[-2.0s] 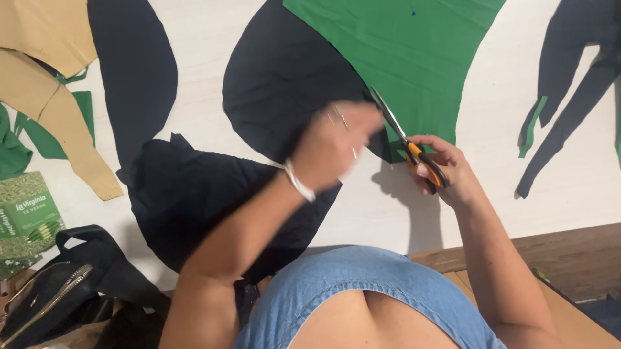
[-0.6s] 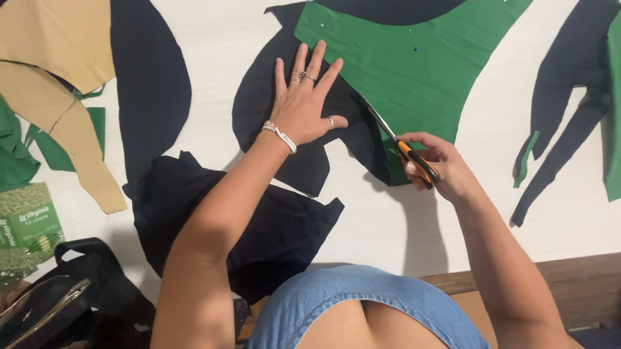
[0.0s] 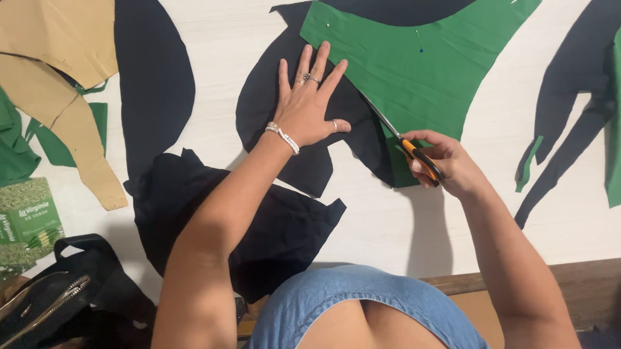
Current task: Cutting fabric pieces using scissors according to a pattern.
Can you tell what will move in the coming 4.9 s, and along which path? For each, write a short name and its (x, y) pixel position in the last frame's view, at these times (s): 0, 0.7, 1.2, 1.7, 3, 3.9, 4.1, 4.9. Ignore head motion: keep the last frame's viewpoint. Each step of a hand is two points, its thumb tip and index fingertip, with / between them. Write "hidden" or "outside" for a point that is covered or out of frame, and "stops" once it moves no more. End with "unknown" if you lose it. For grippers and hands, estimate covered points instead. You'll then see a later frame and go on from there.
orange and black scissors: (406, 143) (399, 125) (394, 115) (386, 104) (367, 76) (355, 67) (347, 61) (490, 231)
notched dark navy fabric offcut: (312, 147) (312, 147) (312, 147) (312, 147) (312, 147) (312, 147) (312, 147) (313, 135)
left hand: (348, 130)/(345, 61) (330, 91)/(318, 33) (328, 96)/(318, 40) (329, 96)/(314, 33) (289, 58)/(306, 19) (290, 62)/(305, 14) (290, 63)/(305, 13) (264, 106)/(249, 100)
right hand: (411, 166)/(401, 139) (408, 147)/(396, 122) (404, 137)/(392, 113) (396, 126)/(385, 103) (378, 97)/(367, 79) (363, 86)/(353, 67) (355, 83)/(345, 62) (466, 250)/(493, 229)

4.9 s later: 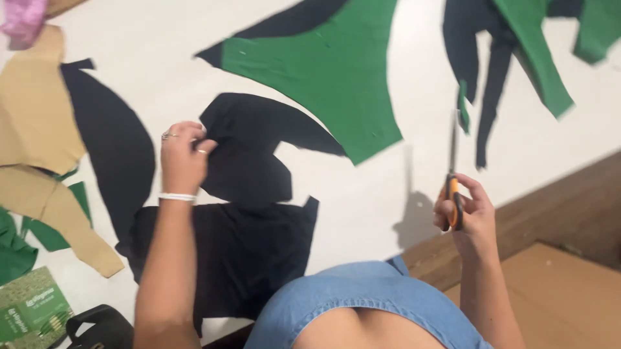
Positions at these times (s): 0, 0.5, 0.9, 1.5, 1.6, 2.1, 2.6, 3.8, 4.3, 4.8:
orange and black scissors: (452, 178) (538, 221) outside (595, 128) (588, 133) (524, 117) (432, 219) (342, 218) (349, 219) (340, 231)
notched dark navy fabric offcut: (250, 143) (496, 111) (562, 90) (566, 119) (554, 140) (462, 282) hidden hidden hidden hidden
forked dark navy fabric scrap: (480, 24) (480, 24) (486, 70) hidden hidden hidden hidden hidden hidden hidden
large dark navy fabric scrap: (233, 257) (233, 257) (233, 257) (233, 257) (233, 257) (233, 257) (233, 257) (218, 277) hidden hidden
left hand: (218, 140)/(203, 140) (479, 72)/(488, 64) (463, 110)/(473, 105) (512, 161)/(516, 139) (509, 148)/(514, 147) (372, 164)/(394, 159) unknown
right hand: (439, 203)/(455, 176) (522, 239)/(544, 218) (610, 218)/outside (583, 149)/(598, 123) (579, 151)/(587, 131) (511, 140)/(528, 115) (417, 238)/(435, 216) (340, 235)/(348, 214) (346, 243)/(351, 213) (341, 256)/(340, 223)

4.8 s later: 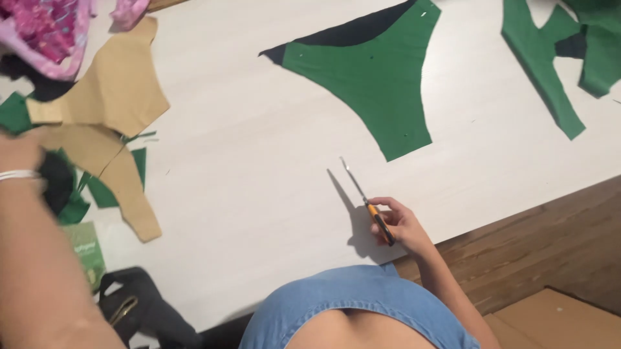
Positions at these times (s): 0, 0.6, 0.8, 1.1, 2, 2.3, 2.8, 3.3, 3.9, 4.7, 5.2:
orange and black scissors: (371, 207) (427, 186) (435, 173) (426, 170) (427, 216) (407, 226) (400, 221) (402, 220) (402, 221) (390, 217) (411, 247)
pinned green bikini-shaped fabric piece: (380, 78) (380, 78) (380, 78) (374, 78) (391, 131) stops
tiny dark fabric corner: (275, 54) (275, 54) (275, 54) (280, 58) (353, 211) (353, 211) (353, 211) (353, 211) (353, 211) (355, 213) (135, 200)
crescent-shaped dark fabric offcut: (357, 31) (357, 31) (357, 31) (358, 34) (342, 144) stops
right hand: (370, 230)/(370, 202) (422, 205)/(428, 186) (427, 192)/(431, 173) (433, 192)/(425, 172) (441, 230)/(425, 211) (422, 247)/(407, 223) (419, 239)/(398, 218) (420, 237)/(399, 218) (419, 238)/(400, 219) (409, 235)/(388, 215) (432, 267)/(410, 247)

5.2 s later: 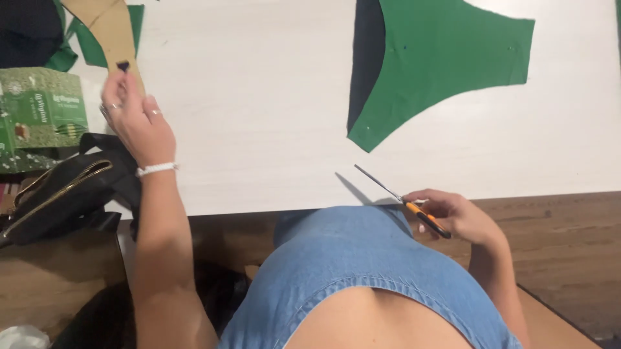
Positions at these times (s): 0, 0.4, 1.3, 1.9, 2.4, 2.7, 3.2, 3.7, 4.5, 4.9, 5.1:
orange and black scissors: (407, 203) (381, 196) (416, 196) (426, 210) (416, 204) (418, 200) (417, 202) (418, 190) (417, 182) (418, 172) (418, 173)
pinned green bikini-shaped fabric piece: (432, 53) (432, 53) (430, 42) (395, 53) stops
crescent-shaped dark fabric offcut: (367, 53) (367, 53) (378, 70) (357, 87) stops
left hand: (149, 106)/(137, 75) (113, 55)/(115, 47) (373, 4)/outside (318, 175)/(328, 174) (372, 180)/(387, 160) (384, 177)/(400, 158) (387, 176)/(400, 157) (390, 174)/(401, 157) stops
right hand: (421, 227)/(405, 203) (385, 216)/(377, 191) (414, 220)/(419, 193) (429, 234)/(431, 209) (412, 226)/(418, 200) (413, 224)/(417, 197) (416, 226)/(418, 197) (417, 214)/(418, 187) (418, 206)/(419, 180) (420, 196)/(420, 171) (419, 196)/(419, 171)

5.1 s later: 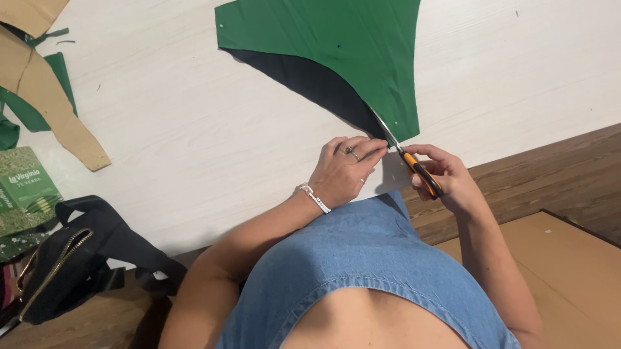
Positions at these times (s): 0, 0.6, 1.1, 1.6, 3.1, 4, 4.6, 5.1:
orange and black scissors: (405, 155) (401, 142) (402, 135) (397, 121) (387, 100) (381, 86) (370, 73) (360, 66)
left hand: (374, 165)/(386, 149) (375, 164)/(385, 149) (374, 161)/(385, 151) (371, 157)/(384, 145) (360, 140)/(364, 119) (352, 139)/(362, 120) stops
right hand: (410, 182)/(405, 152) (410, 163)/(402, 135) (411, 160)/(402, 132) (409, 143)/(397, 118) (404, 119)/(388, 94) (401, 105)/(381, 82) (390, 91)/(368, 70) (382, 85)/(358, 64)

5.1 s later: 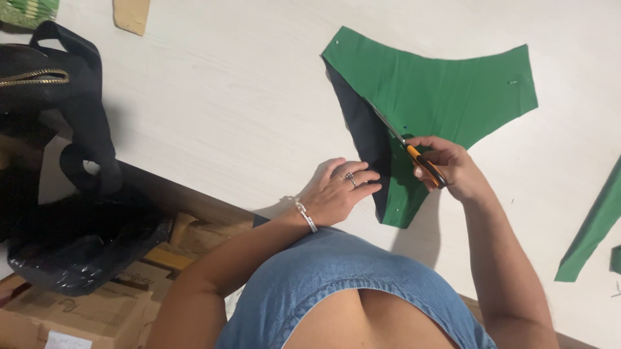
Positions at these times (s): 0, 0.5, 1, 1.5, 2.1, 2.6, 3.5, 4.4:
orange and black scissors: (409, 148) (405, 142) (394, 130) (387, 121) (378, 111) (369, 100) (518, 246) (503, 236)
pinned green bikini-shaped fabric piece: (430, 105) (430, 105) (430, 105) (430, 105) (430, 105) (430, 105) (430, 105) (447, 123)
crescent-shaped dark fabric offcut: (364, 131) (364, 131) (364, 131) (364, 131) (364, 131) (364, 131) outside hidden
left hand: (360, 191)/(376, 187) (361, 191)/(376, 188) (361, 191)/(376, 188) (360, 190)/(377, 188) (360, 191)/(376, 188) (361, 191)/(377, 188) outside (415, 172)/(439, 145)
right hand: (413, 175)/(408, 145) (412, 167)/(405, 138) (401, 156)/(393, 126) (396, 144)/(387, 117) (388, 136)/(379, 107) (380, 125)/(373, 97) (488, 254)/(521, 253) (481, 243)/(497, 242)

